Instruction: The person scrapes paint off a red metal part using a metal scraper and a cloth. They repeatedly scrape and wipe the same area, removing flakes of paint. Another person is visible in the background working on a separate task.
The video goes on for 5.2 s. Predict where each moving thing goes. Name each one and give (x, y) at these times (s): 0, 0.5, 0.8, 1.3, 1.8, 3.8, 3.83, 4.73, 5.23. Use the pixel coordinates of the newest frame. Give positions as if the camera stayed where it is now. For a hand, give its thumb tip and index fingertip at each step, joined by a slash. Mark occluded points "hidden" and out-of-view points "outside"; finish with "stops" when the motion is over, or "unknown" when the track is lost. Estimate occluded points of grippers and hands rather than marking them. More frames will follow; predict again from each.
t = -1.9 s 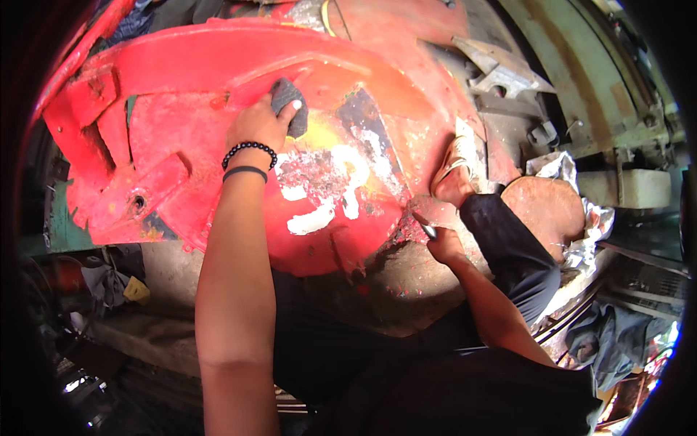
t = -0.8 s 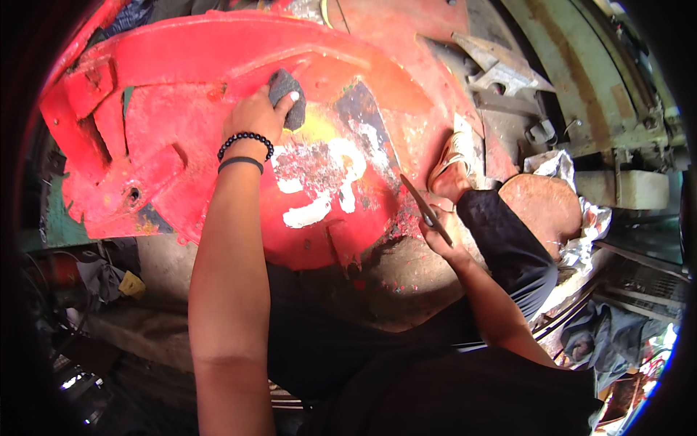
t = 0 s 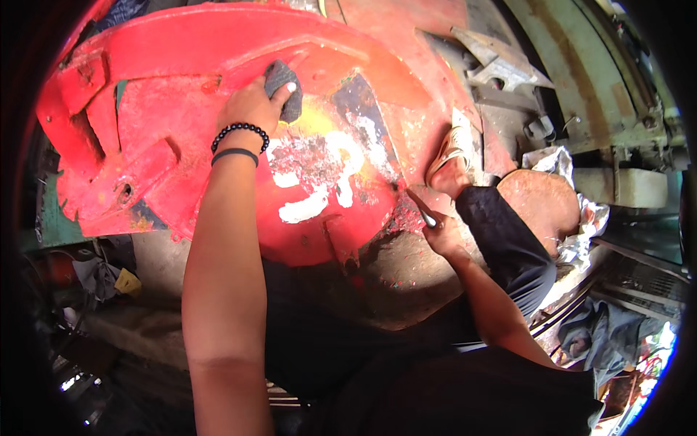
metal chipping hammer scraper: (423, 208) (422, 207) (423, 217) (418, 227) (397, 198) (407, 232) (407, 232) (468, 205) (424, 232)
left hand: (288, 86)/(263, 85) (289, 87)/(263, 85) (290, 85)/(264, 85) (294, 94)/(267, 89) (295, 94)/(267, 92) (296, 98)/(269, 96) (296, 98)/(269, 96) (280, 86)/(253, 83) (285, 87)/(258, 89)
right hand: (425, 227)/(427, 220) (423, 225)/(423, 218) (427, 233)/(428, 227) (422, 242)/(424, 236) (402, 214)/(405, 211) (407, 256)/(414, 261) (407, 255)/(414, 261) (446, 215)/(447, 219) (416, 256)/(418, 261)

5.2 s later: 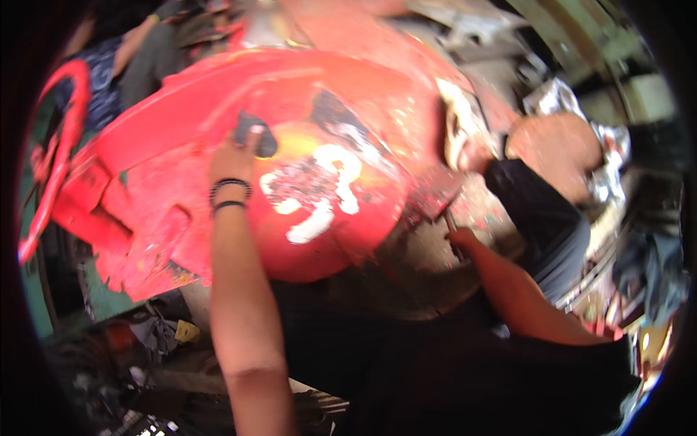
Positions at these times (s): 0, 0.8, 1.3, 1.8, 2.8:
metal chipping hammer scraper: (448, 211) (437, 216) (435, 216) (433, 217) (426, 223)
left hand: (258, 127)/(240, 135) (267, 130)/(246, 135) (268, 128)/(247, 132) (264, 123)/(245, 130) (274, 144)/(256, 140)
right hand: (446, 237)/(449, 241) (433, 237)/(438, 237) (430, 236)/(435, 238) (429, 236)/(434, 237) (424, 243)/(430, 242)

